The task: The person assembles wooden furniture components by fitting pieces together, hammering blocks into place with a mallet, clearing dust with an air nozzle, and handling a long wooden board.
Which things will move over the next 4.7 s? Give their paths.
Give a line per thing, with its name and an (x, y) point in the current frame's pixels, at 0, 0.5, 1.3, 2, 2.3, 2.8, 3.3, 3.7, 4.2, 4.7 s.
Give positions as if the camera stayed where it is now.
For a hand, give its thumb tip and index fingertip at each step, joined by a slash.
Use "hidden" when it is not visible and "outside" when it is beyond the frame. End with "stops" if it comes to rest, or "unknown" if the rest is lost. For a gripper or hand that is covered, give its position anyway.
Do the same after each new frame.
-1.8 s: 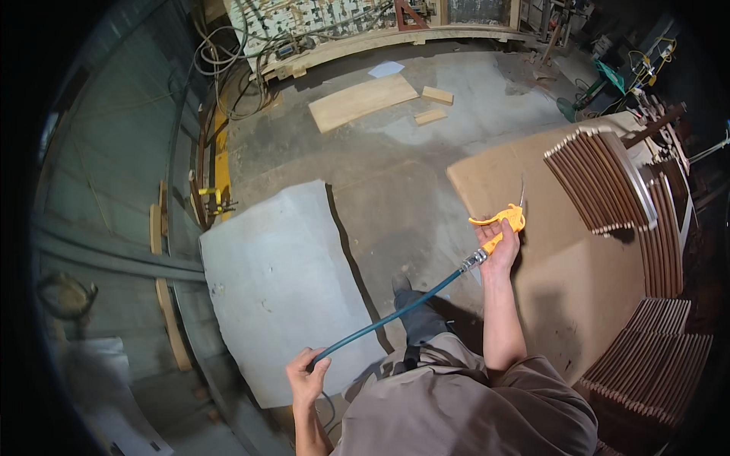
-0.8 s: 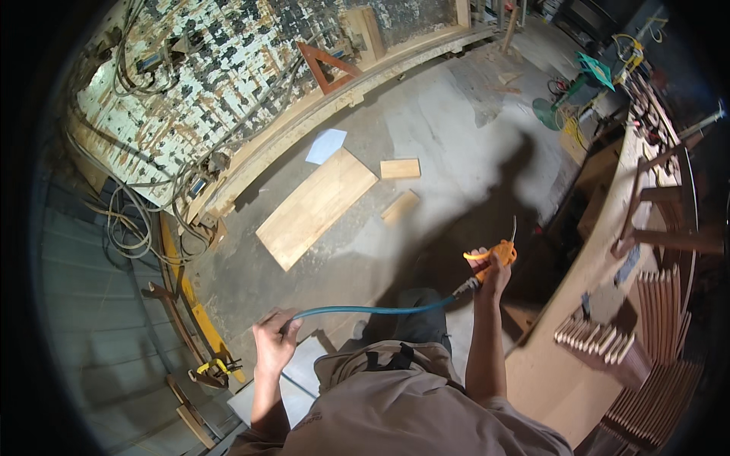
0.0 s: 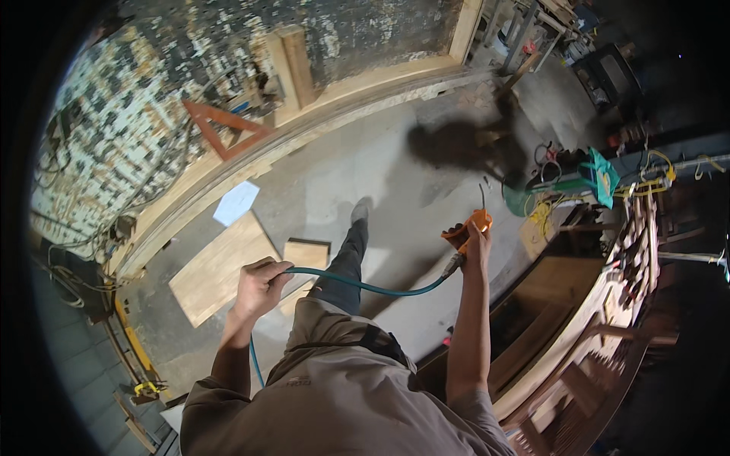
orange air blow gun: (476, 222) (501, 74) (437, 62) (467, 56) (476, 59) (428, 71) (478, 70) (401, 76) (298, 141) (215, 348)
teal air hose: (365, 286) (456, 106) (481, 94) (478, 95) (482, 96) (487, 114) (489, 126) (452, 172) (350, 337) (304, 434)
left hand: (289, 275)/(290, 266) (423, 78)/(427, 66) (469, 89)/(465, 86) (458, 89)/(453, 89) (473, 93)/(468, 91) (479, 126)/(473, 126) (462, 153)/(457, 151) (425, 247)/(419, 247) (334, 437)/(327, 447) (363, 426)/(355, 428)
right hand: (475, 219)/(472, 216) (496, 75)/(494, 78) (435, 64)/(437, 67) (459, 57)/(460, 60) (472, 60)/(472, 62) (431, 73)/(433, 74) (472, 69)/(475, 70) (396, 78)/(398, 85) (295, 145)/(293, 157) (230, 360)/(228, 360)

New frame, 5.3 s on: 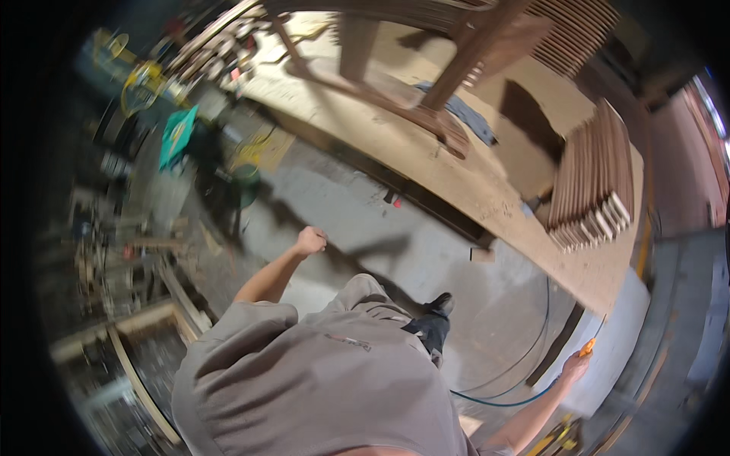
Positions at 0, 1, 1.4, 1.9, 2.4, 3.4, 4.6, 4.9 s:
left hand: (324, 242)/(328, 239) (340, 349)/(339, 344) (336, 362)/(336, 358) (340, 355)/(345, 352) (280, 338)/(280, 335) (230, 320)/(230, 315) (150, 243)/(151, 241) (133, 208)/(133, 207)
right hand: (581, 352)/(591, 349) (463, 246)/(468, 240) (448, 263)/(455, 259) (376, 234)/(378, 234) (344, 227)/(348, 229) (265, 206)/(269, 208) (157, 194)/(158, 194) (147, 172)/(150, 173)

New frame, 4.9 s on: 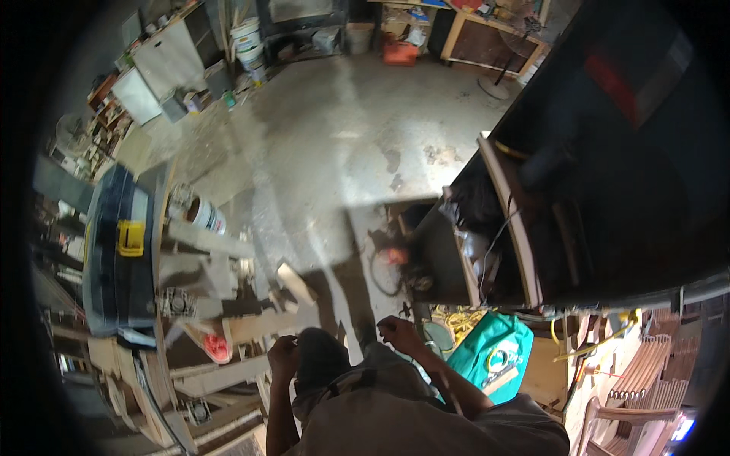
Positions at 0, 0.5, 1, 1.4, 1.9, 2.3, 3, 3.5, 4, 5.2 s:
left hand: (297, 346)/(295, 340) (299, 207)/(306, 200) (336, 134)/(342, 135) (338, 120)/(340, 122) (381, 97)/(380, 100) (433, 67)/(435, 69) (488, 83)/(488, 85) (551, 91)/(551, 92) (563, 83)/(563, 84) (579, 95)/(578, 96)
right hand: (381, 326)/(380, 323) (378, 230)/(378, 232) (378, 175)/(377, 178) (424, 127)/(422, 128) (467, 99)/(465, 101) (494, 95)/(493, 97) (548, 98)/(548, 98) (575, 103)/(574, 106) (585, 102)/(585, 103) (582, 103)/(581, 104)

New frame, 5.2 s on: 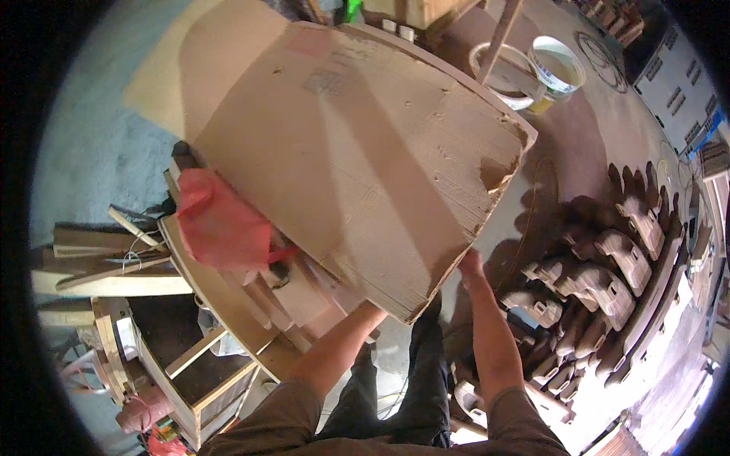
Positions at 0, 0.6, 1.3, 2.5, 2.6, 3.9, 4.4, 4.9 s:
large brown cardboard sheet: (359, 160) (358, 169) (372, 164) (399, 192) stops
long pale wooden board: hidden hidden (446, 257) (560, 421) (554, 425) outside outside outside
left hand: (412, 281)/(412, 266) (385, 274)/(382, 259) (373, 265)/(369, 248) (531, 414)/(539, 401) (532, 421)/(540, 405) outside outside outside
right hand: (451, 249)/(451, 244) (478, 282)/(489, 264) (443, 268)/(447, 263) outside outside outside outside outside

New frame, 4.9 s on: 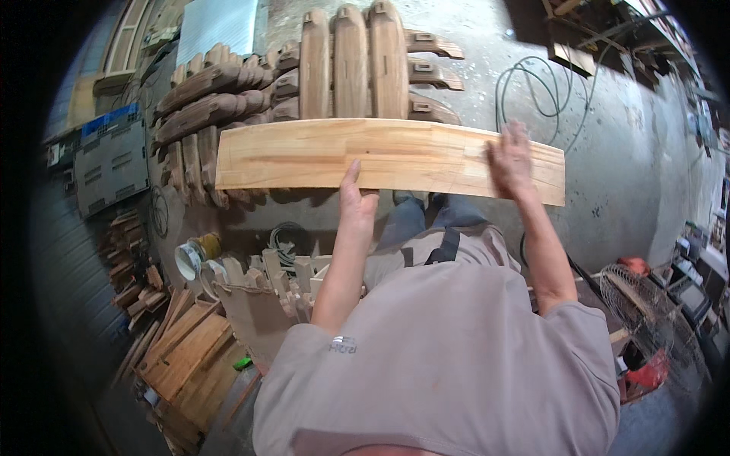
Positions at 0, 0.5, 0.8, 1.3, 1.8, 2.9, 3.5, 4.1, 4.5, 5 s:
long pale wooden board: (382, 155) (438, 123) (484, 101) (525, 72) (579, 48) (615, 26) outside outside outside outside
left hand: (356, 159)/(355, 153) (445, 130)/(432, 124) (487, 101)/(472, 96) (498, 53)/(487, 50) (579, 40)/(570, 37) (627, 47)/(619, 39) outside outside outside outside
right hand: (489, 145)/(509, 126) (515, 178)/(517, 147) (555, 180)/(568, 155) (599, 162)/(612, 166) (637, 153)/(634, 153) (655, 109)/(645, 110) (627, 36)/(621, 35) (620, 18)/(615, 21) (622, 27)/(615, 32) (556, 0)/outside

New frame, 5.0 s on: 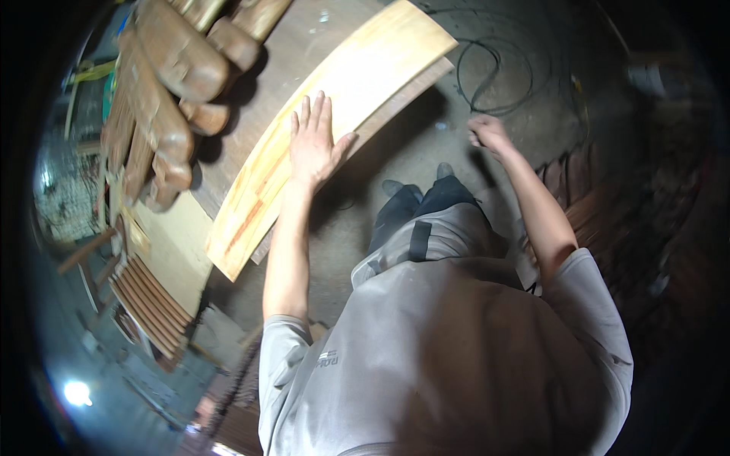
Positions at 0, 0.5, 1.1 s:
long pale wooden board: (314, 120) (372, 87) (388, 99)
left hand: (351, 132)/(327, 98) (387, 72)/(388, 36) (399, 75)/(401, 51)
right hand: (469, 121)/(469, 126) (421, 206)/(420, 210) (413, 221)/(411, 225)

